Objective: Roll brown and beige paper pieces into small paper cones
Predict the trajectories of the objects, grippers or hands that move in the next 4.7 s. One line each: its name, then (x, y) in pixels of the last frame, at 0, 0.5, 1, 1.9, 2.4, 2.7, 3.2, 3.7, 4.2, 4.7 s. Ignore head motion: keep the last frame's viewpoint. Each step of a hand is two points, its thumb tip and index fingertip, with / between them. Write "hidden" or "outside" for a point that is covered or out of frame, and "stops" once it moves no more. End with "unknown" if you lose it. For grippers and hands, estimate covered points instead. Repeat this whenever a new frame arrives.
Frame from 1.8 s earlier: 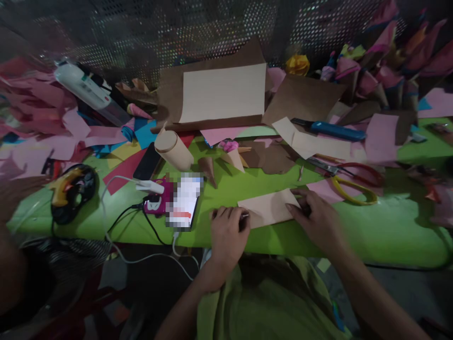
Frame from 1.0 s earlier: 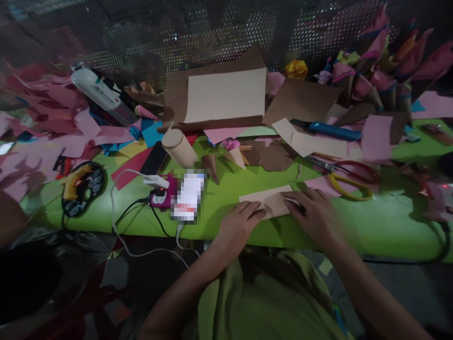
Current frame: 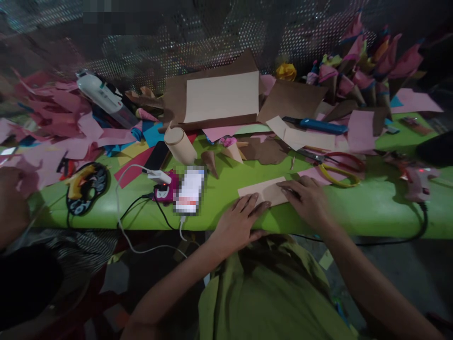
beige paper sheet: (264, 194) (266, 192) (266, 194) (268, 196) (277, 201) (278, 206) (273, 198) (273, 193) stops
left hand: (267, 233)/(267, 203) (266, 233)/(262, 204) (257, 232)/(258, 205) (247, 200)/(244, 197) (282, 238)/(284, 216) (249, 222)/(267, 210) (251, 210)/(258, 210) (249, 197)/(247, 193) (248, 197)/(248, 195) (249, 197)/(249, 195)
right hand: (284, 188)/(278, 185) (272, 227)/(261, 206) (292, 218)/(284, 202) (291, 217)/(286, 200) (296, 215)/(285, 216) (291, 219)/(292, 216) (300, 207)/(291, 206) (290, 191)/(294, 187) (291, 194)/(282, 191) (291, 193)/(282, 191)

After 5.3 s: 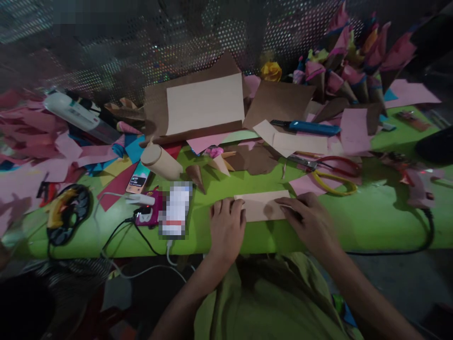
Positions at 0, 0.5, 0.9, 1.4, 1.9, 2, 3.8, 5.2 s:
beige paper sheet: (263, 206) (263, 204) (264, 204) (263, 204) (264, 205) (264, 205) (261, 152) (263, 140)
left hand: (239, 210)/(243, 204) (255, 231)/(265, 214) (261, 238)/(265, 218) (254, 238)/(259, 216) (238, 239)/(239, 221) (240, 233)/(239, 220) (252, 154)/(254, 152) (239, 144)/(240, 145)
right hand: (284, 207)/(275, 201) (282, 206)/(275, 200) (278, 226)/(267, 210) (286, 239)/(280, 218) (282, 236)/(272, 219) (281, 235)/(272, 219) (283, 134)/(282, 135) (277, 137)/(281, 135)

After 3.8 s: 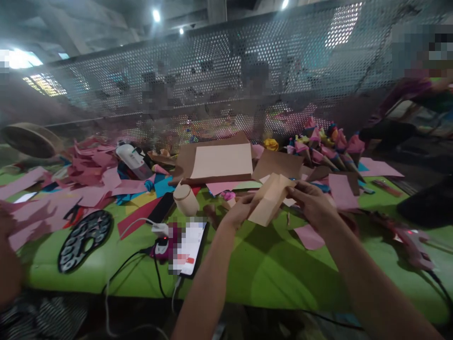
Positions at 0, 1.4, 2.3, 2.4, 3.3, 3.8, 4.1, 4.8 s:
beige paper sheet: (270, 198) (272, 189) (257, 189) (257, 188) (264, 182) (260, 183) (260, 184) (262, 194)
left hand: (263, 199)/(264, 198) (253, 190)/(253, 191) (245, 184)/(243, 184) (244, 184)/(244, 183) (257, 191)/(255, 186) (255, 189)/(254, 188) (257, 190)/(253, 188) (255, 190)/(252, 193)
right hand: (286, 186)/(286, 187) (282, 188)/(285, 187) (282, 195)/(278, 179) (282, 200)/(275, 187) (279, 189)/(283, 186) (276, 191)/(278, 181) (273, 193)/(275, 194) (266, 205)/(264, 195)

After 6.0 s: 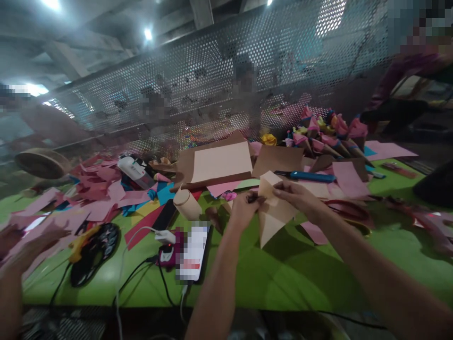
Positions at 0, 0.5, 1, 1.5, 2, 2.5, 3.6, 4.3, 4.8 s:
beige paper sheet: (273, 209) (279, 193) (276, 200) (262, 191) (265, 191) (274, 189) (271, 187) (279, 194) (281, 193)
left hand: (268, 198)/(268, 200) (274, 210)/(269, 205) (271, 199)/(269, 194) (256, 187)/(251, 188) (255, 186)/(253, 191) (264, 199)/(265, 200) (254, 194)/(257, 194) (258, 194)/(262, 192) (260, 194)/(264, 193)
right hand: (270, 190)/(273, 192) (276, 185)/(285, 185) (270, 191)/(281, 193) (270, 190)/(271, 188) (268, 195)/(271, 191) (276, 186)/(280, 183) unknown

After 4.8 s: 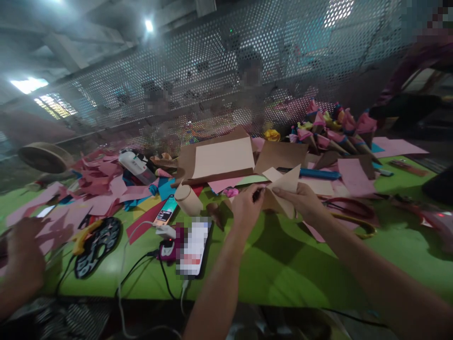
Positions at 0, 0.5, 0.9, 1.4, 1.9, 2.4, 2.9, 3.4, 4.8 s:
beige paper sheet: (283, 190) (281, 193) (282, 190) (282, 190) (279, 189) (277, 193) (271, 192) (273, 193) (283, 183)

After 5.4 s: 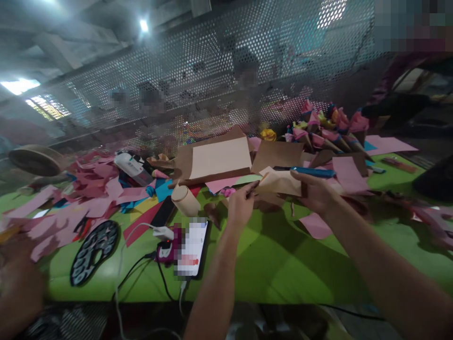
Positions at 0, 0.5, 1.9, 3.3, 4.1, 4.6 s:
beige paper sheet: (279, 184) (278, 185) (277, 194) (279, 184) (276, 187) (278, 193)
left hand: (252, 194)/(260, 181) (253, 195)/(262, 182) (264, 194)/(268, 193) (260, 187)/(263, 191) (255, 190)/(260, 189) (262, 194)/(268, 190)
right hand: (285, 174)/(283, 175) (280, 177)/(279, 177) (271, 190)/(274, 189) (282, 185)/(283, 178) (290, 172)/(290, 168) (272, 185)/(272, 187)

